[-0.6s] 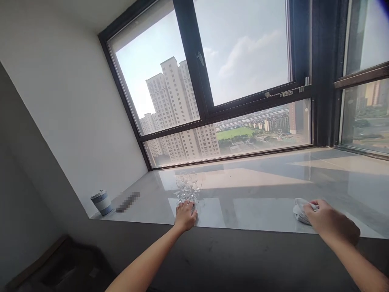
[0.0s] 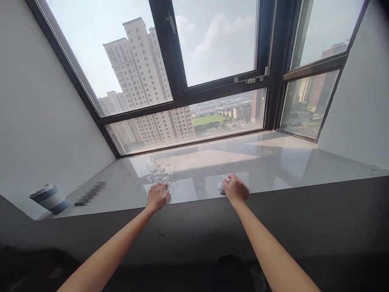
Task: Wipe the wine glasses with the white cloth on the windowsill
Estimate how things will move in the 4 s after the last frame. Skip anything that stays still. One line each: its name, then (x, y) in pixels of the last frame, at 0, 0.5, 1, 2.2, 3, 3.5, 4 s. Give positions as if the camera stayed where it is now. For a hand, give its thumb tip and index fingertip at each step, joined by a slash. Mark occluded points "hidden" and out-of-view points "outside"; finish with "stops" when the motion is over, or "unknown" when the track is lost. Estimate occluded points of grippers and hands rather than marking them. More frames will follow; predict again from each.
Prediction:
white cloth: (223, 186) (220, 187) (220, 187) (221, 186) (211, 185) (213, 179) (168, 167)
clear wine glass: (161, 181) (161, 181) (161, 181) (163, 181) (163, 182) (179, 179) (180, 181)
left hand: (168, 190)/(168, 186) (168, 190)/(167, 186) (168, 192)/(168, 187) (168, 193)/(169, 189) (168, 191)/(170, 189) (186, 193)/(186, 190) (186, 195)/(188, 193)
right hand: (227, 179)/(229, 180) (222, 181)/(225, 180) (223, 181)/(226, 181) (223, 181)/(224, 180) (209, 180)/(213, 171) (218, 180)/(217, 172) (176, 172)/(173, 155)

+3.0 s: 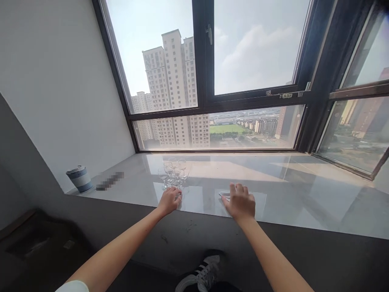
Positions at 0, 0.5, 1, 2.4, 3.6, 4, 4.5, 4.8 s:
white cloth: (227, 200) (231, 194) (186, 172) (187, 171) (192, 186) (195, 189) (208, 193) (213, 201)
clear wine glass: (176, 184) (193, 185) (192, 187) (191, 187) (190, 182) (192, 186) stops
left hand: (180, 195)/(182, 193) (198, 202)/(199, 199) (197, 204)/(200, 202) (201, 205)/(201, 196) (190, 198)/(188, 179) (192, 200)/(194, 182) (193, 201)/(195, 184) (193, 202)/(196, 186)
right hand: (225, 194)/(231, 185) (235, 197)/(235, 187) (192, 178)/(192, 160) (181, 175)/(188, 164) (195, 184)/(201, 177) (198, 186)/(202, 177) (208, 192)/(210, 181) (197, 215)/(194, 209)

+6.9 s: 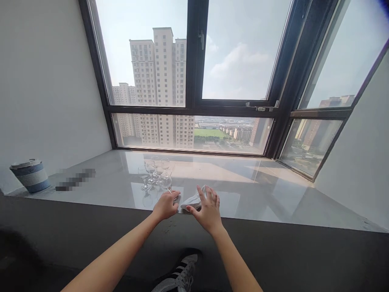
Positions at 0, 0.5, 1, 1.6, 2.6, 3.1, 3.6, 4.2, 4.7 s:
white cloth: (194, 202) (216, 201) (242, 202) (244, 201) (244, 202) (243, 202) (243, 204) (243, 202) (241, 205)
clear wine glass: (176, 188) (177, 187) (201, 174) (211, 171) (217, 174) stops
clear wine glass: (145, 182) (145, 182) (145, 182) (145, 182) (145, 182) (146, 180) (147, 184) (176, 188) (176, 188)
left hand: (175, 204)/(181, 194) (175, 203)/(182, 193) (205, 189)/(209, 180) (217, 181)/(216, 173) (174, 194)/(173, 197) (151, 183)/(143, 178) (149, 186)/(146, 188) (177, 196)/(175, 198) (177, 197)/(175, 200)
right hand: (190, 205)/(198, 187) (220, 203)/(220, 189) (247, 205)/(249, 193) (248, 205)/(249, 192) (247, 206)/(248, 194) (246, 206)/(247, 196) (245, 206)/(247, 196) (244, 204)/(250, 194) (235, 203)/(246, 195)

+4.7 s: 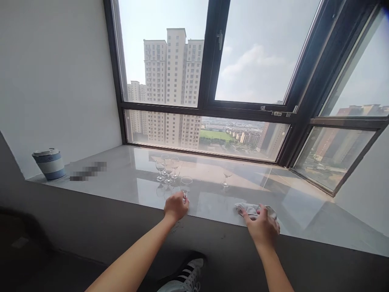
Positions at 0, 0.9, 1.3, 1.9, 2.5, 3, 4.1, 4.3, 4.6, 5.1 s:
white cloth: (253, 213) (179, 179) (177, 182) (177, 177) (178, 181) (178, 180) (179, 195) (183, 199) (216, 209) (249, 211)
clear wine glass: (185, 188) (182, 186) (182, 187) (182, 186) (181, 186) (182, 188) (176, 186) (178, 186) stops
left hand: (186, 197)/(184, 200) (185, 198)/(184, 199) (184, 198)/(184, 200) (184, 199)/(185, 200) (183, 199)/(183, 200) (183, 199)/(185, 201) (176, 186)/(178, 194) (178, 187)/(179, 194) (181, 189)/(180, 195) (182, 191)/(181, 195)
right hand: (247, 209)/(259, 203) (186, 180)/(181, 162) (179, 177)/(179, 163) (172, 179)/(179, 166) (176, 177)/(181, 166) (177, 178)/(180, 165) (186, 185)/(193, 177) (192, 187)/(198, 179) (219, 196)/(223, 186) (253, 203)/(257, 200)

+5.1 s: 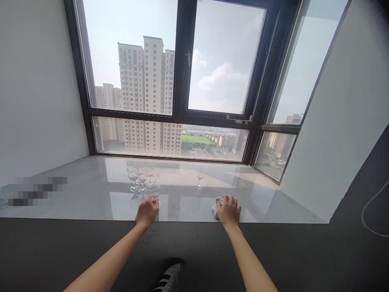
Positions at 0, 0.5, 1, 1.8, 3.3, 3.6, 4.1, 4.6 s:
clear wine glass: (154, 194) (156, 194) (197, 190) (203, 183) stops
clear wine glass: (142, 182) (142, 182) (142, 182) (142, 182) (144, 182) (157, 190) (163, 194) (164, 193)
left hand: (157, 200)/(156, 203) (159, 200)/(157, 206) (198, 196)/(195, 200) (206, 191)/(201, 190) (147, 189)/(144, 192) (159, 201)/(156, 203) (164, 204)/(163, 204) (163, 205)/(163, 205)

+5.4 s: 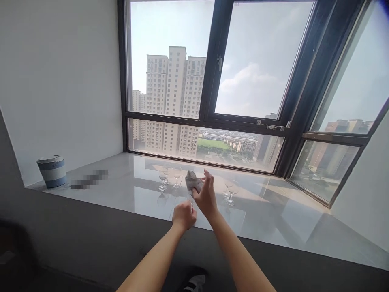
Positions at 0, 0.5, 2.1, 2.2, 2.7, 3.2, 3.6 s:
white cloth: (193, 182) (192, 187) (190, 190) (190, 190) (189, 190) (194, 184) (194, 202)
left hand: (192, 209)/(191, 208) (192, 210)/(191, 207) (192, 210)/(191, 210) (192, 211)/(191, 210) (190, 209)/(191, 211) (190, 207)/(190, 208) (184, 197)/(185, 205)
right hand: (197, 188)/(204, 171) (195, 191)/(198, 172) (180, 184)/(187, 174) (183, 184)/(188, 174) (192, 180)/(193, 172) (207, 172)/(211, 168) (202, 189)/(205, 185)

